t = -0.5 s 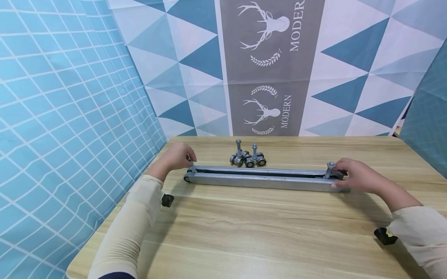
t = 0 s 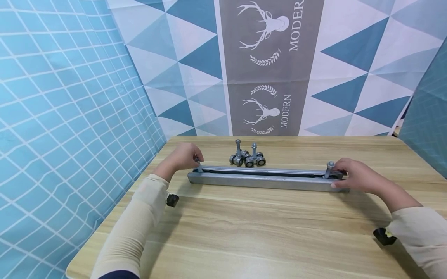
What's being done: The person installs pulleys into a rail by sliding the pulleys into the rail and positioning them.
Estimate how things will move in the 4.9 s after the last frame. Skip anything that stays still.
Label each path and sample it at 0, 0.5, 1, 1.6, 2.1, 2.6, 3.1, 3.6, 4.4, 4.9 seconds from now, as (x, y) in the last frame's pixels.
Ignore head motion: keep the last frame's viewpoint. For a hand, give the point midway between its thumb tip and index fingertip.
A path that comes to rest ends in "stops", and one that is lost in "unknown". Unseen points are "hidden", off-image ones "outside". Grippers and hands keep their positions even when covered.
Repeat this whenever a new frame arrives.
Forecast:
metal four-wheel pulley with bolt: (200, 170) (204, 169) (209, 169) (215, 170) (219, 169) (223, 170) (228, 170) (234, 170) (242, 171) (246, 170)
left hand: (195, 163) (199, 163) (205, 163) (211, 164) (216, 163) (221, 164) (225, 164) (230, 165) (239, 164) (243, 165)

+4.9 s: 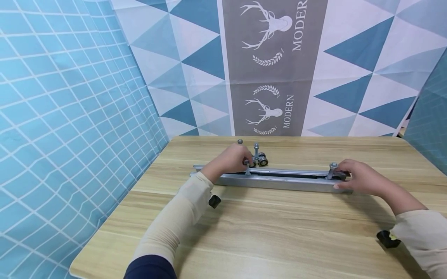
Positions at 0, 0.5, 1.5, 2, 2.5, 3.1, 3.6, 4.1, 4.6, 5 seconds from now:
metal four-wheel pulley with bolt: (248, 170) (252, 171) (263, 171) (265, 172) (272, 171) (277, 172) (282, 172) (286, 173) (290, 173) (293, 173)
left hand: (245, 165) (250, 165) (260, 166) (264, 165) (270, 166) (276, 166) (281, 167) (285, 167) (290, 168) (292, 168)

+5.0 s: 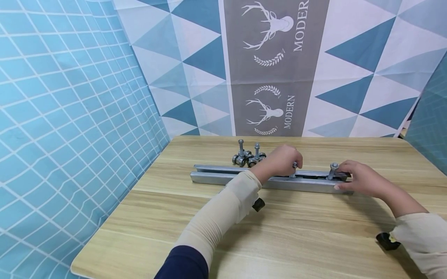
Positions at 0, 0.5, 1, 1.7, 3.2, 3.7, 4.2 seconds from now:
left hand: (293, 168) (290, 168) (286, 168) (283, 165) (256, 146) (254, 147) (253, 148)

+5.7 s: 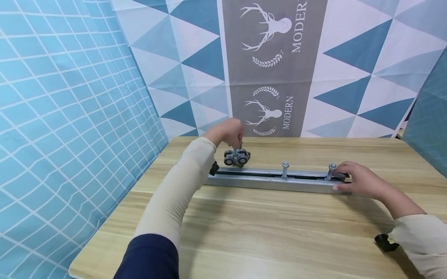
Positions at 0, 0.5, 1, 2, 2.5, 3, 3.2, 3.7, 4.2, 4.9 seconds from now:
metal four-wheel pulley with bolt: (235, 157) (220, 158) (198, 160) (172, 169) (175, 172) (178, 173) (180, 174) (183, 173) (184, 173) (190, 172)
left hand: (230, 143) (215, 148) (192, 151) (164, 161) (167, 165) (171, 165) (173, 166) (177, 165) (179, 165) (185, 165)

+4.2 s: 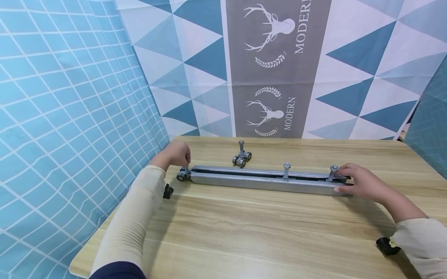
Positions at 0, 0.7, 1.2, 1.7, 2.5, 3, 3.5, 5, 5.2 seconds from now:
metal four-wheel pulley with bolt: (186, 172) (192, 172) (192, 171) (193, 171) (197, 171) (200, 171) (203, 170) (216, 171) (218, 171)
left hand: (180, 165) (187, 164) (186, 165) (188, 165) (193, 164) (196, 165) (197, 165) (212, 166) (214, 166)

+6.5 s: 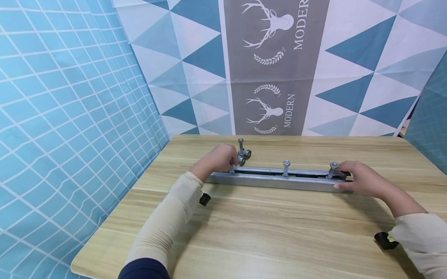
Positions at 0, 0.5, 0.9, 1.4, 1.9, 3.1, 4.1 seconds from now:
metal four-wheel pulley with bolt: (233, 170) (236, 170) (238, 170) (241, 170) stops
left hand: (229, 165) (232, 165) (234, 165) (237, 165) (239, 165) (244, 155) (242, 142)

